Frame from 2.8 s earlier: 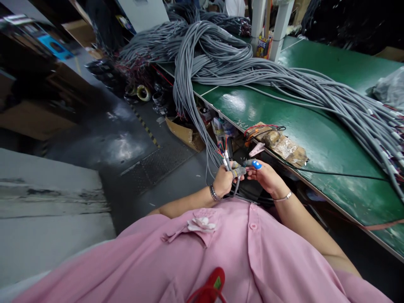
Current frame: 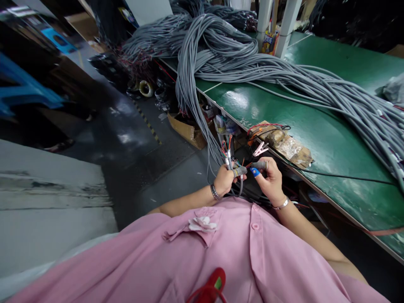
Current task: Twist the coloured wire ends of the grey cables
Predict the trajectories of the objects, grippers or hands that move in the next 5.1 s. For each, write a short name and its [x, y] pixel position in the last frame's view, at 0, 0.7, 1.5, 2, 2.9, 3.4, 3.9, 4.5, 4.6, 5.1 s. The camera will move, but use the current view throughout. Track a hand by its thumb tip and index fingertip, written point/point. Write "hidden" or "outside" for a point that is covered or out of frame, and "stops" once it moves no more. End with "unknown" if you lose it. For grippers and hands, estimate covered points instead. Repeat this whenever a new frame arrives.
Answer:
bunch of grey cables with coloured wire ends: [230, 164] [232, 166] [225, 161] [235, 152] [233, 155] [235, 153] [233, 157] [234, 153] stops
left hand: [247, 168]/[242, 173] [248, 171]/[244, 175] [242, 163]/[240, 168] [251, 162]/[248, 165] [252, 164]/[248, 169] [254, 160]/[251, 166] [252, 164]/[248, 169] [254, 160]/[248, 167] stops
right hand: [255, 170]/[256, 167] [246, 167]/[247, 168] [252, 167]/[252, 170] [270, 148]/[259, 153] [269, 148]/[261, 150] [266, 148]/[261, 152] [272, 146]/[260, 151] [268, 146]/[261, 150] stops

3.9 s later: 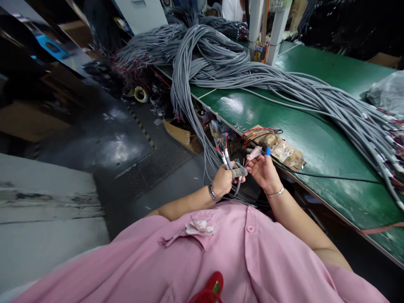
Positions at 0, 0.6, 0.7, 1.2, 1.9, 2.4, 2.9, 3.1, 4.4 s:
bunch of grey cables with coloured wire ends: [227, 161] [228, 157] [228, 157] [229, 157] [226, 162] [227, 159] [228, 158] [226, 161] [229, 169]
left hand: [246, 168]/[243, 172] [248, 164]/[243, 170] [247, 163]/[243, 170] [248, 164]/[242, 170] [245, 167]/[241, 171] [246, 164]/[242, 169] [247, 165]/[242, 171] [245, 167]/[240, 172] [244, 177]/[243, 178]
right hand: [265, 150]/[254, 155] [261, 150]/[254, 153] [261, 150]/[255, 154] [261, 148]/[254, 153] [261, 151]/[254, 153] [264, 150]/[254, 154] [264, 148]/[254, 152] [264, 151]/[251, 158] [242, 171]/[242, 172]

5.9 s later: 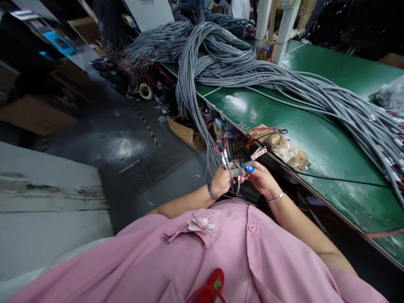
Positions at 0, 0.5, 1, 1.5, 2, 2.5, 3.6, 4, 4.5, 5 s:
bunch of grey cables with coloured wire ends: [226, 162] [226, 161] [235, 156] [235, 156] [231, 158] [233, 156] [232, 157] [230, 158] [227, 159] [235, 161]
left hand: [244, 170]/[240, 174] [244, 171]/[239, 173] [253, 165]/[246, 170] [252, 164]/[245, 170] [250, 166]/[244, 171] [251, 163]/[244, 168] [250, 162]/[245, 167] [249, 164]/[243, 169] [245, 161]/[241, 164] [250, 161]/[245, 166]
right hand: [248, 169]/[247, 168] [262, 159]/[256, 163] [266, 150]/[258, 155] [268, 149]/[260, 155] [266, 151]/[259, 153] [267, 150]/[258, 155] [267, 149]/[259, 153] [271, 149]/[259, 154] [264, 151]/[258, 154] [266, 148]/[259, 151]

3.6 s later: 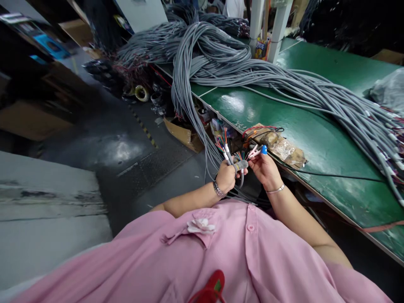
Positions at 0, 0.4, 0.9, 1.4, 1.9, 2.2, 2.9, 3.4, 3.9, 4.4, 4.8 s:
bunch of grey cables with coloured wire ends: [229, 157] [226, 157] [224, 158] [232, 161] [227, 163] [216, 163] [201, 166] [205, 166] [234, 167] [238, 180] [234, 179]
left hand: [247, 161]/[242, 166] [246, 163]/[241, 168] [241, 160]/[239, 164] [247, 160]/[242, 165] [243, 164]/[240, 168] [236, 165]/[235, 159] [221, 167]/[222, 164] [224, 170]/[225, 167] [249, 177]/[249, 176] [248, 196]/[249, 189] [247, 187]/[246, 188]
right hand: [264, 147]/[256, 152] [267, 148]/[256, 153] [261, 149]/[255, 153] [262, 147]/[256, 150] [270, 151]/[257, 155] [276, 162]/[266, 163] [263, 196]/[259, 195] [246, 190]/[248, 189] [249, 179]/[249, 182] [242, 187]/[243, 182] [246, 178]/[247, 178]

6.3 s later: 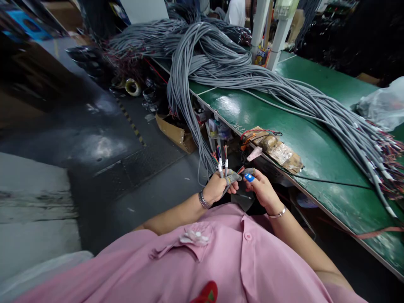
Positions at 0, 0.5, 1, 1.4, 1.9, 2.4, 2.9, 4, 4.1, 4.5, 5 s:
bunch of grey cables with coloured wire ends: [223, 170] [230, 173] [221, 165] [223, 163] [226, 167] [223, 167] [221, 165] [221, 163] [222, 162] [227, 157] [229, 157]
left hand: [238, 175]/[238, 180] [245, 181]/[240, 185] [240, 168]/[237, 173] [240, 170]/[237, 175] [242, 173]/[239, 179] [240, 172]/[238, 177] [239, 172]/[236, 176] [238, 171]/[235, 175] [239, 173]/[236, 175] [241, 166]/[240, 169] [243, 166]/[241, 169]
right hand: [247, 175]/[245, 173] [244, 177]/[243, 178] [244, 177]/[244, 178] [242, 170]/[242, 168] [243, 170]/[243, 171] [243, 170]/[244, 172] [242, 171]/[244, 174] [263, 160]/[251, 164] [263, 157]/[251, 161] [263, 153]/[253, 158] [262, 150]/[252, 154]

